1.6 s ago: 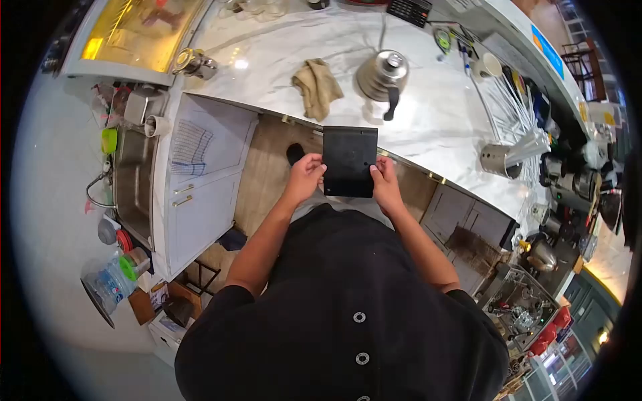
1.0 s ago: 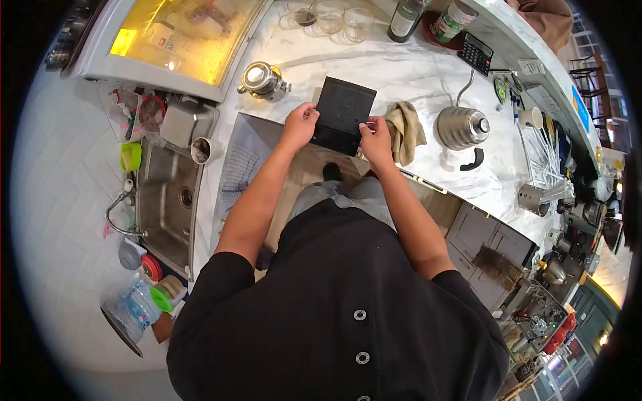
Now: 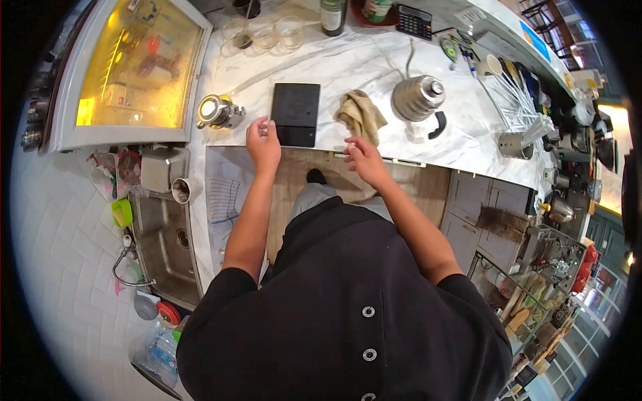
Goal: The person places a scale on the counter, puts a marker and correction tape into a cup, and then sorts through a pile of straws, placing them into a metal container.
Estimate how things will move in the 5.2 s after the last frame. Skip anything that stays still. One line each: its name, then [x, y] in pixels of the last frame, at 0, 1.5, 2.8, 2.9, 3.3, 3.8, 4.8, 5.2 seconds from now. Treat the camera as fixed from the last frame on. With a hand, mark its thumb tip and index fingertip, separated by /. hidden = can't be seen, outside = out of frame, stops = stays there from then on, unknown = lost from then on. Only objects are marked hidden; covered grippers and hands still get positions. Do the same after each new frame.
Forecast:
green correction tape dispenser: [449, 48] [449, 48] [449, 48] [449, 48] [448, 51] [466, 72] [460, 101] [472, 113]
left hand: [273, 122]/[267, 119] [454, 136]/[449, 129] [436, 124]/[432, 119] [437, 123]/[432, 118] [438, 122]/[431, 117] [453, 100]/[444, 94] [462, 105]/[452, 99] [473, 124]/[462, 107]
right hand: [349, 146]/[345, 142] [491, 82]/[500, 79] [477, 73]/[483, 63] [464, 58]/[470, 50] [446, 59]/[450, 47] [468, 80]/[472, 66] [469, 69]/[467, 62] [492, 104]/[486, 103]

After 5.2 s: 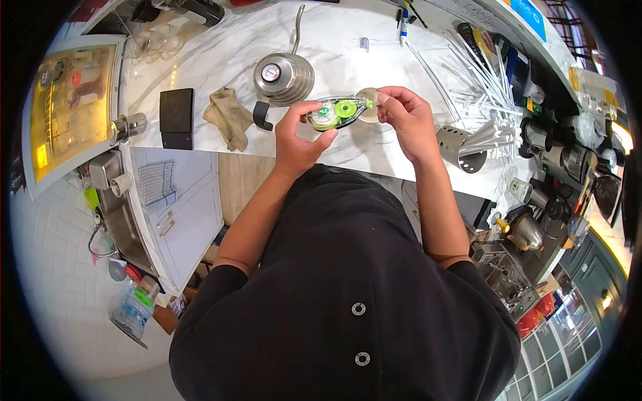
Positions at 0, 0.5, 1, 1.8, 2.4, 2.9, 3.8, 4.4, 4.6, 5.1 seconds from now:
green correction tape dispenser: [338, 112] [327, 136] [323, 141] [312, 151] [317, 152] [383, 109] [374, 102] stops
blue and white correction pen: [403, 27] [403, 27] [403, 27] [403, 27] [403, 27] [403, 27] [403, 27] [408, 28] [403, 48] [435, 76]
small clear pen cap: [364, 43] [364, 43] [364, 43] [364, 43] [364, 43] [364, 43] [364, 43] [364, 43] [363, 43] [349, 75]
left hand: [332, 130]/[317, 107] [322, 154]/[318, 127] [315, 162]/[314, 134] [307, 174]/[308, 132] [312, 173]/[313, 135] [349, 145]/[331, 95] [340, 111]/[334, 93] [368, 49]/[366, 44] [372, 42]/[366, 36] [358, 77]/[350, 73]
right hand: [379, 97]/[374, 94] [359, 127]/[354, 122] [358, 135]/[355, 128] [345, 144]/[345, 134] [348, 144]/[343, 137] [399, 108]/[408, 95] [409, 67]/[414, 66] [404, 35]/[412, 28] [406, 55]/[414, 47] [428, 90]/[437, 67]

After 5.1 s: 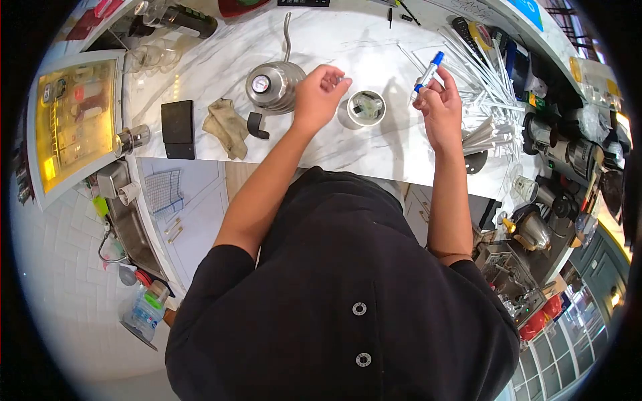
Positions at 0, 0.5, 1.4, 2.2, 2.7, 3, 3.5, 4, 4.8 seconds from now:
blue and white correction pen: [426, 76] [349, 143] [382, 164] [396, 198] [389, 195] [390, 174] [376, 133] [365, 108] [359, 111]
small clear pen cap: [341, 80] [303, 128] [346, 152] [372, 181] [376, 179] [375, 159] [357, 124] [339, 96] [352, 94]
left hand: [349, 82]/[341, 78] [286, 126]/[287, 132] [331, 151]/[334, 152] [359, 179]/[361, 182] [367, 178]/[365, 183] [369, 158]/[371, 158] [360, 125]/[357, 115] [345, 106]/[340, 91] [351, 107]/[351, 92]
right hand: [420, 91]/[429, 66] [331, 144]/[337, 130] [360, 172]/[380, 144] [387, 197]/[390, 192] [394, 194]/[399, 197] [400, 180]/[399, 178] [379, 142]/[376, 133] [388, 113]/[387, 108] [416, 110]/[411, 111]

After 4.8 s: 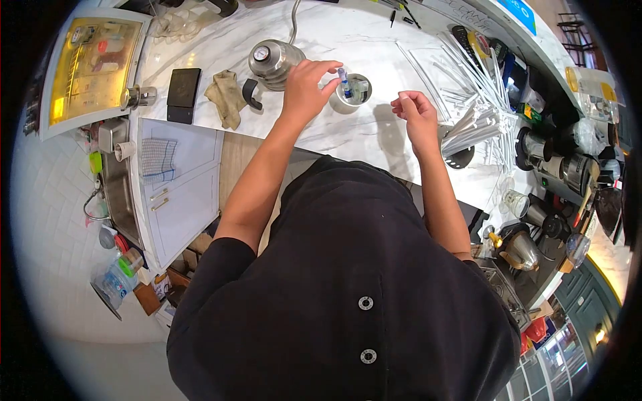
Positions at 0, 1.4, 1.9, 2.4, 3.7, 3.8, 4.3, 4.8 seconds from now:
thin black pen: hidden outside [358, 18] [363, 47] [356, 40] [353, 32] [342, 91] [347, 107]
slim black pen cap: [392, 17] [392, 17] [392, 17] hidden [408, 42] [409, 37] [397, 55] [385, 81]
white marker: hidden outside [361, 22] [364, 53] stops
left hand: [339, 82]/[339, 68] [324, 78]/[323, 73] [323, 82]/[321, 77] [324, 77]/[322, 72] [347, 55]/[341, 54] [344, 50]/[339, 51] [323, 110]/[323, 108] [323, 126]/[323, 121]
right hand: [401, 95]/[397, 97] outside [368, 21]/[362, 16] [385, 48]/[383, 37] [406, 47]/[411, 50] [408, 44]/[413, 46] [396, 61]/[403, 41] [384, 87]/[391, 69]

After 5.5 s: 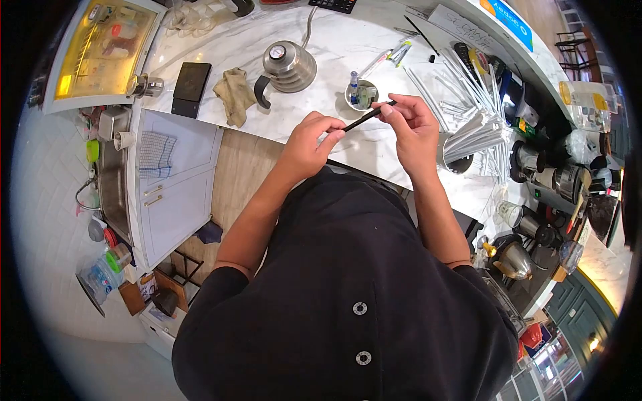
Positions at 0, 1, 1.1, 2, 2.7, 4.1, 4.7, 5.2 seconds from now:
thin black pen: [362, 119] [386, 80] [382, 77] [371, 74] [363, 80] [355, 81] stops
slim black pen cap: [384, 107] [409, 72] [402, 69] [384, 65] hidden hidden hidden hidden
white marker: [374, 63] [374, 63] [374, 63] [374, 63] [374, 63] [374, 63] [379, 58] [361, 47]
left hand: [340, 132]/[339, 127] [339, 99]/[333, 86] [340, 103]/[334, 91] [348, 108]/[343, 97] [347, 111]/[344, 100] [333, 103]/[330, 95] [373, 67]/[366, 58] [355, 66]/[349, 64]
right hand: [384, 109]/[387, 98] [405, 74]/[412, 67] [399, 69]/[406, 63] [381, 69]/[385, 62] [363, 81]/[364, 72] [422, 53]/[428, 48] [421, 61]/[422, 50] [417, 62]/[420, 55]

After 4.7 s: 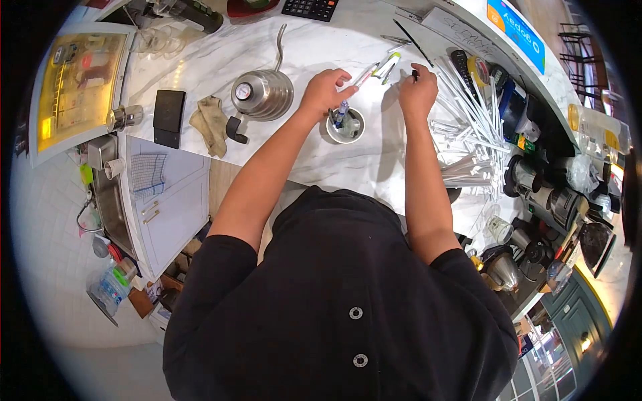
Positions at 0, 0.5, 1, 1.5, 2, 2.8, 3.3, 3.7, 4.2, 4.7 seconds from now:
white marker: [362, 78] [339, 69] [323, 168] [317, 198] [307, 216] [304, 231] [306, 228] [314, 210] [343, 167] [341, 153]
short black marker cap: [415, 74] [409, 90] [380, 151] [345, 223] [338, 226] [336, 246] [331, 251] [344, 226] [367, 174] [353, 155]
left hand: [355, 89]/[348, 78] [334, 91]/[328, 87] [315, 176]/[314, 163] [310, 193]/[313, 182] [294, 196]/[302, 193] [299, 207]/[293, 207] [309, 200]/[302, 203] [322, 188]/[312, 192] [292, 143]/[290, 123] [291, 153]/[284, 135]
right hand: [411, 78]/[412, 65] [404, 89]/[408, 79] [391, 129]/[396, 111] [364, 182]/[365, 168] [351, 200]/[351, 186] [347, 217]/[350, 208] [339, 219]/[348, 215] [352, 199]/[359, 197] [367, 155]/[377, 153] [348, 142]/[359, 135]

